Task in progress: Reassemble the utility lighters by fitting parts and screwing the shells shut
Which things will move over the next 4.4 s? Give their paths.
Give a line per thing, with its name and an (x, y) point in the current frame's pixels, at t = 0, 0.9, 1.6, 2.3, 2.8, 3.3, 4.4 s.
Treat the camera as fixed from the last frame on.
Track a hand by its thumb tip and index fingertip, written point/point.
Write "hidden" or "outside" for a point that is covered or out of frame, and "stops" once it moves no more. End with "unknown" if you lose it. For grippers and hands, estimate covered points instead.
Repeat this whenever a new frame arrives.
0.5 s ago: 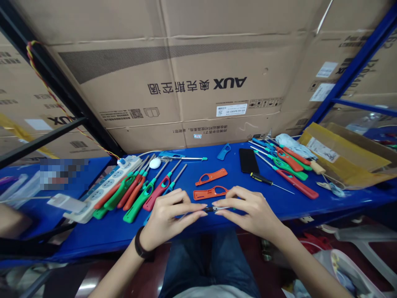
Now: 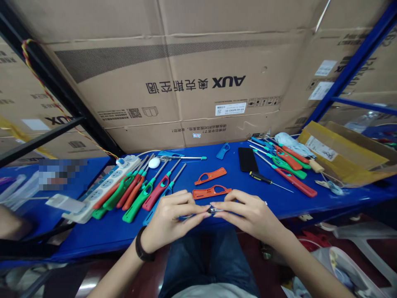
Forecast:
metal lighter nozzle with green collar and wires: (222, 211) (224, 210) (223, 210) (223, 210) (233, 210) (244, 196) (238, 200)
orange lighter shell half: (210, 193) (210, 193) (210, 193) (210, 193) (210, 193) (209, 191) (205, 203)
left hand: (206, 214)/(210, 211) (202, 218)/(208, 208) (204, 214)/(211, 210) (209, 212)/(213, 211) (206, 220)/(208, 208) (203, 200)/(203, 190) (194, 210)/(198, 203)
right hand: (220, 215)/(214, 207) (222, 215)/(215, 206) (220, 213)/(214, 205) (221, 213)/(214, 205) (225, 211)/(219, 205) (234, 195)/(230, 192) (228, 200)/(225, 200)

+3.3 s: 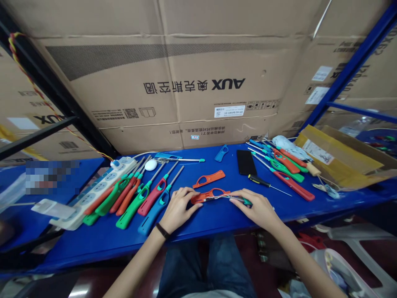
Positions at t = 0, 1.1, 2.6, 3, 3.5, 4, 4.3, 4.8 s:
orange lighter shell half: (208, 196) (204, 210) (207, 213) stops
left hand: (201, 205)/(201, 195) (192, 216)/(196, 207) (199, 218)/(202, 206) (199, 219)/(202, 204) (198, 218)/(205, 205) stops
right hand: (233, 200)/(229, 196) (227, 205)/(224, 204) (227, 205)/(227, 207) stops

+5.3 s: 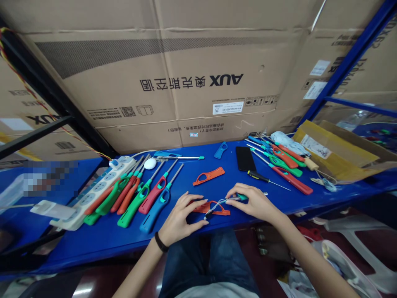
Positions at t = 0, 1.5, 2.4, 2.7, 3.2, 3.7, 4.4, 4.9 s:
metal lighter nozzle with green collar and wires: (241, 198) (241, 213) (242, 213) (242, 216) (243, 220) (243, 217) (240, 215) (240, 215)
orange lighter shell half: (209, 209) (210, 210) (210, 221) (209, 220) (208, 221) (204, 214) stops
left hand: (206, 222)/(208, 201) (202, 207)/(208, 205) (205, 213)/(210, 209) (204, 213)/(208, 208) (202, 211)/(209, 206) (203, 219)/(208, 206) (199, 211)/(204, 206) (199, 213)/(204, 210)
right hand: (228, 201)/(228, 200) (228, 211)/(228, 212) (229, 212)/(230, 213) (228, 213)/(228, 215) (228, 215)/(229, 219) (228, 214)/(229, 217) (226, 215)/(226, 215) (226, 215)/(225, 215)

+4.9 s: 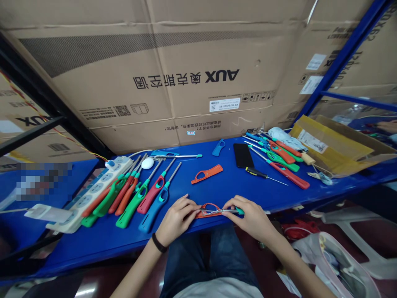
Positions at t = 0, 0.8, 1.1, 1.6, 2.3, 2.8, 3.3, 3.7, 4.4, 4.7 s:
metal lighter nozzle with green collar and wires: (238, 211) (238, 212) (235, 203) (229, 199) stops
orange lighter shell half: (205, 213) (207, 214) (205, 204) (204, 201) stops
left hand: (198, 211)/(203, 208) (200, 222)/(205, 211) (199, 211)/(204, 201) (204, 206)/(206, 202) (205, 206)/(204, 206) (204, 206)/(204, 208) stops
right hand: (224, 212)/(224, 211) (226, 211)/(227, 212) (223, 204)/(221, 203) (218, 203)/(218, 201) stops

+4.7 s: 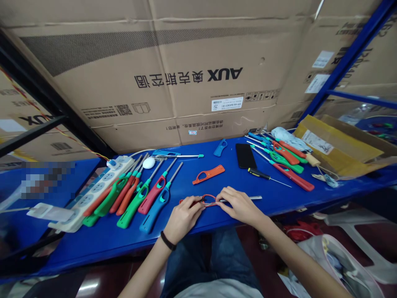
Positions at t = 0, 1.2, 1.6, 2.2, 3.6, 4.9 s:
metal lighter nozzle with green collar and wires: (231, 201) (228, 198) (228, 198) (228, 197) (234, 193) (236, 191)
left hand: (203, 208)/(205, 206) (203, 207)/(206, 207) (203, 207)/(206, 207) (203, 206)/(206, 207) (204, 204)/(208, 204) (159, 150)/(158, 146)
right hand: (218, 202)/(218, 203) (216, 203)/(213, 203) (217, 203)/(213, 203) (218, 201)/(213, 204) (209, 199)/(212, 200) (213, 196)/(206, 196)

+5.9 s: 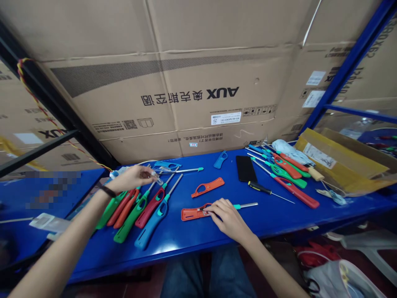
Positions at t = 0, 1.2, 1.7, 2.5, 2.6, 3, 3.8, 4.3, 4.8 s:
small clear lighter fuel tank: (154, 176) (196, 215) stops
left hand: (159, 180)/(155, 177) (198, 218)/(200, 213) (198, 219)/(201, 214) (198, 219)/(201, 214) (199, 219)/(201, 214) (200, 219)/(203, 215) (202, 218)/(206, 215) (198, 218)/(201, 214) (195, 217)/(196, 214)

